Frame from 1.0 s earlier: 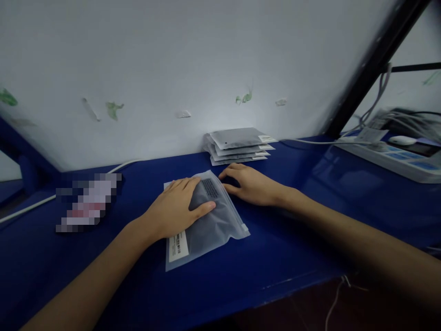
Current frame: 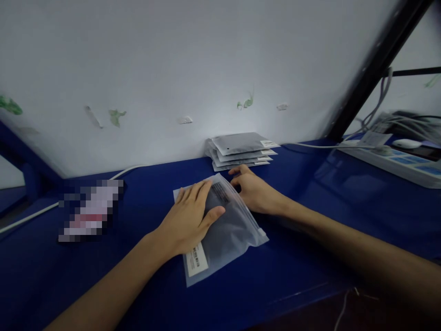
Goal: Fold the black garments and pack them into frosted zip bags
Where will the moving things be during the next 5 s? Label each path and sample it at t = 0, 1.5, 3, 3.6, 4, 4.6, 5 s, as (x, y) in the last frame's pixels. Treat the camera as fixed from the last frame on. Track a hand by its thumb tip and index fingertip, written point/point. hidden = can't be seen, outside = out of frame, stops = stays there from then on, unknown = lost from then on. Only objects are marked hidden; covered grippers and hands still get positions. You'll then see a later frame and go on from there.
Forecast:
frosted zip bag: (218, 228) (153, 211) (136, 214) stops
black garment: (222, 230) (220, 193) (228, 188) stops
left hand: (224, 206)/(214, 182) (223, 214)/(219, 215) (200, 197)/(194, 194) stops
right hand: (223, 196)/(230, 199) (226, 197)/(230, 189) (265, 179)/(261, 175) stops

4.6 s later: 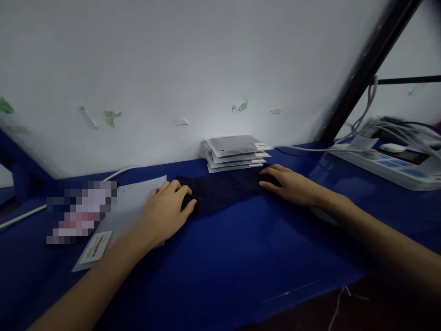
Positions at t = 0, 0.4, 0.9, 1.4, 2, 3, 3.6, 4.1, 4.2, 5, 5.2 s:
black garment: (225, 190) (226, 189) (225, 202) (225, 192) (235, 214) (235, 214) (235, 214) (235, 214) (235, 214) (239, 204) (239, 205)
left hand: (193, 199)/(191, 196) (194, 200)/(192, 196) (189, 194)/(186, 192) (177, 184)/(179, 185) (177, 283)/(181, 254) (182, 286)/(186, 243) (186, 287)/(187, 242) (187, 287)/(187, 242) (187, 287)/(187, 242) (216, 201)/(216, 194) (214, 201)/(214, 197)
right hand: (259, 183)/(257, 177) (260, 183)/(257, 177) (267, 170)/(265, 169) (276, 164)/(277, 162) (329, 238)/(307, 218) (319, 239)/(302, 212) (319, 240)/(303, 213) (320, 241)/(303, 212) (320, 240)/(302, 212) (280, 186)/(269, 177) (278, 187)/(268, 183)

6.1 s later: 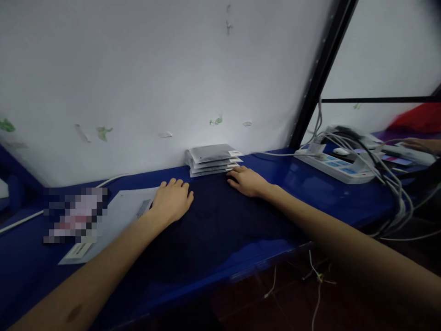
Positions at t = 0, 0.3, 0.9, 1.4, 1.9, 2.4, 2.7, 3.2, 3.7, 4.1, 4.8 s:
left hand: (193, 193)/(187, 193) (190, 192)/(188, 190) (191, 196)/(190, 189) (192, 196)/(186, 190) (192, 197)/(188, 187) (192, 197)/(188, 190) (192, 197)/(188, 191) (192, 197)/(188, 190) (191, 198)/(186, 190) (189, 192)/(185, 195) (185, 176)/(184, 177)
right hand: (229, 182)/(227, 178) (232, 181)/(230, 179) (237, 181)/(236, 179) (237, 183)/(236, 179) (236, 183)/(235, 179) (237, 183)/(234, 179) (237, 183)/(235, 180) (237, 183)/(235, 180) (236, 183)/(233, 180) (242, 173)/(236, 174) (244, 168)/(242, 167)

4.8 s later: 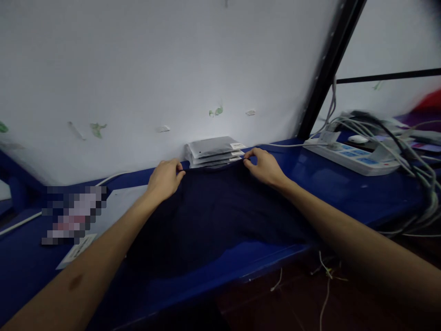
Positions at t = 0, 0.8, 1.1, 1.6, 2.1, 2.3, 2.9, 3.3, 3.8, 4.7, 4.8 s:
black garment: (217, 211) (215, 230) (215, 233) (213, 232) (215, 226) (216, 226) (215, 226) (207, 227) (207, 229) (214, 201) (214, 202)
left hand: (183, 172)/(183, 173) (187, 195)/(189, 195) (188, 197)/(186, 200) (187, 197)/(187, 198) (186, 194)/(188, 196) (188, 197)/(188, 198) (189, 198)/(188, 197) (175, 210)/(178, 204) (145, 278)/(155, 281) (187, 209)/(189, 204) (186, 212)/(189, 205)
right hand: (246, 161)/(244, 161) (241, 175)/(243, 177) (243, 180)/(244, 181) (242, 174)/(244, 176) (243, 174)/(245, 176) (243, 173)/(244, 176) (244, 174)/(245, 176) (254, 172)/(254, 172) (293, 242)/(282, 237) (243, 181)/(239, 181) (245, 183)/(241, 180)

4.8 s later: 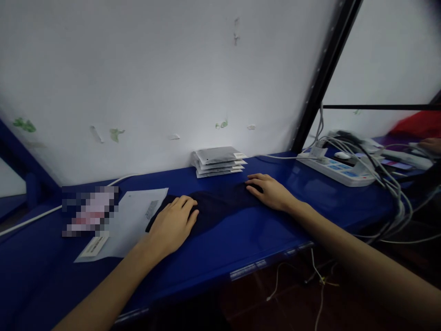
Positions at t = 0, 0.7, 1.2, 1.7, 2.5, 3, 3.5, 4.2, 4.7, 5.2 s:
black garment: (220, 203) (217, 206) (217, 206) (218, 207) (217, 202) (219, 204) (228, 204) (197, 213) (225, 210) (231, 215)
left hand: (197, 210)/(198, 205) (197, 212)/(199, 207) (198, 213)/(199, 207) (198, 213)/(199, 207) (218, 223)/(220, 217) (236, 230)/(233, 224) (239, 234)/(237, 231) (243, 240)/(239, 235) (250, 252)/(247, 260) (169, 213)/(167, 209)
right hand: (247, 188)/(244, 185) (249, 190)/(246, 185) (250, 190)/(247, 185) (251, 189)/(248, 184) (253, 179)/(252, 180) (258, 183)/(259, 181) (277, 182)/(275, 179) (194, 192)/(193, 184) (216, 197)/(204, 187) (232, 198)/(230, 197)

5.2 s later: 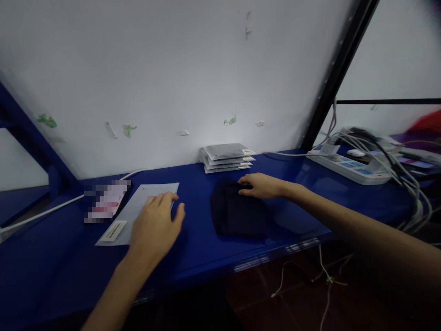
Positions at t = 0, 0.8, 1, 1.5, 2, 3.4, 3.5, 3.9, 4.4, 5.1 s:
frosted zip bag: (143, 208) (192, 183) (186, 184) (195, 179) (190, 181) (216, 189) (217, 189) (223, 183) (219, 183) (211, 183)
black garment: (240, 210) (224, 208) (214, 210) (211, 209) (209, 208) (225, 223) (224, 224) (223, 208) (225, 205) (213, 200)
left hand: (181, 205)/(178, 201) (199, 199)/(203, 200) (198, 196)/(200, 201) (194, 182)/(193, 186) (192, 185)/(192, 187) (214, 209)/(220, 209) (215, 209)/(222, 208) (206, 204)/(208, 207) (209, 207)/(211, 210) (193, 194)/(195, 195)
right hand: (240, 193)/(238, 192) (227, 183)/(219, 180) (212, 187)/(206, 184) (205, 210)/(202, 209) (203, 206)/(198, 199) (224, 210)/(224, 208) (221, 211)/(220, 210) (224, 193)/(223, 197) (232, 219)/(219, 208) (226, 197)/(222, 188)

